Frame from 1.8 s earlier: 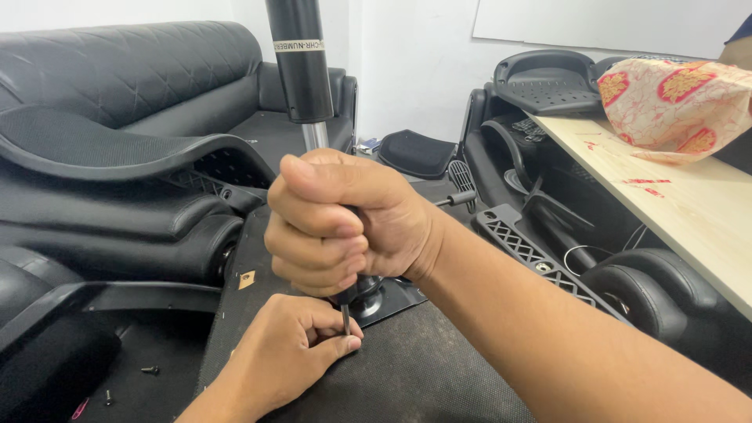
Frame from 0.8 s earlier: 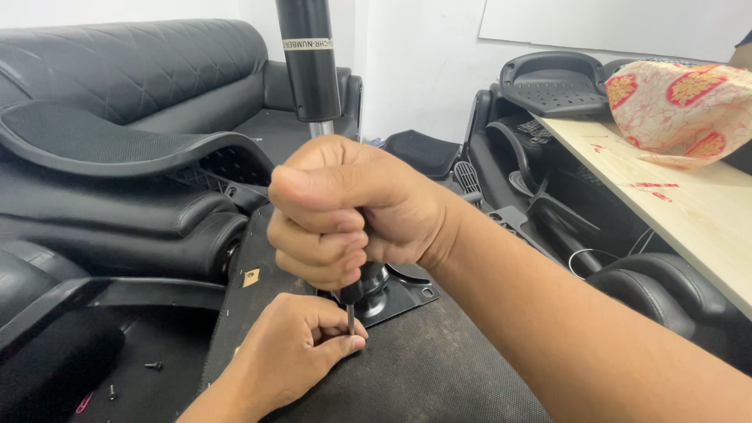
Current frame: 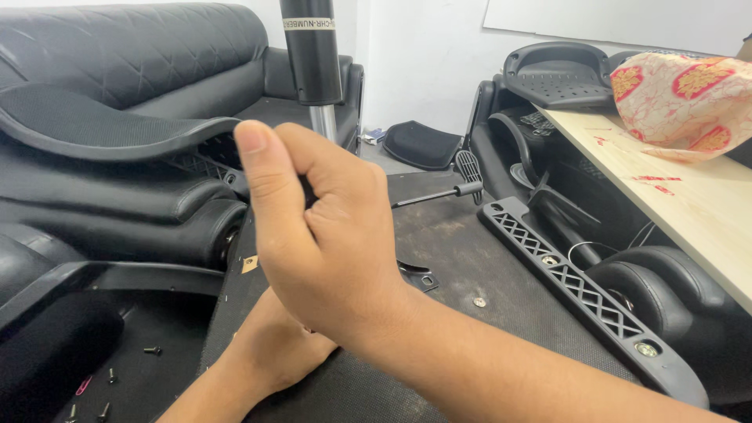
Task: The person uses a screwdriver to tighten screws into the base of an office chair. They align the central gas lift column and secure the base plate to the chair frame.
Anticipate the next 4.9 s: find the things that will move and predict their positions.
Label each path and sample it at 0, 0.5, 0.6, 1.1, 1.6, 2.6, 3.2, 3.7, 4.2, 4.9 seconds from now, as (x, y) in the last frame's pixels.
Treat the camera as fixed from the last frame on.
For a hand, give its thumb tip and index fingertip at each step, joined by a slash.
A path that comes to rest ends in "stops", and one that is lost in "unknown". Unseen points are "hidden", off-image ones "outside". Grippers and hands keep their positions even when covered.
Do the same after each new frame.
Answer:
black-handled screwdriver: (308, 192) (326, 251) (318, 247) (302, 165) (343, 229) (309, 198) (333, 197) (311, 208) (332, 196) (339, 229)
left hand: (359, 310)/(359, 293) (361, 325)/(359, 326) (363, 327)/(357, 320) (359, 329)/(364, 315) (359, 329)/(357, 321) (364, 328)/(358, 319) (364, 326)/(358, 320) (358, 331)/(360, 320) (361, 345)/(356, 323) (377, 348)/(353, 321)
right hand: (254, 141)/(282, 218) (219, 95)/(330, 199) (234, 99)/(309, 193) (242, 111)/(283, 186) (284, 89)/(340, 181) (259, 211)/(268, 152) (293, 195)/(302, 145) (287, 221)/(279, 156) (297, 211)/(303, 147) (333, 166)/(316, 134)

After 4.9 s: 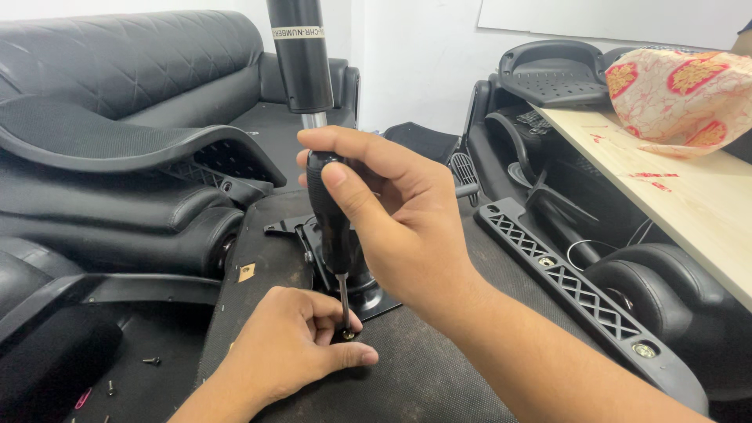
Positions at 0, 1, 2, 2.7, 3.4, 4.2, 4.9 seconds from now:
black-handled screwdriver: (336, 239) (335, 243) (329, 250) (330, 254) (333, 260) (342, 247) (341, 245)
left hand: (378, 355)/(353, 329) (381, 360)/(354, 332) (369, 334)/(360, 328) (364, 336)/(355, 333) (378, 361)/(355, 328) (375, 354)/(355, 332) (363, 337)/(356, 330)
right hand: (328, 178)/(312, 146) (332, 185)/(309, 145) (303, 211)/(296, 160) (301, 205)/(293, 167) (293, 230)/(294, 171) (321, 210)/(306, 144) (334, 188)/(315, 154)

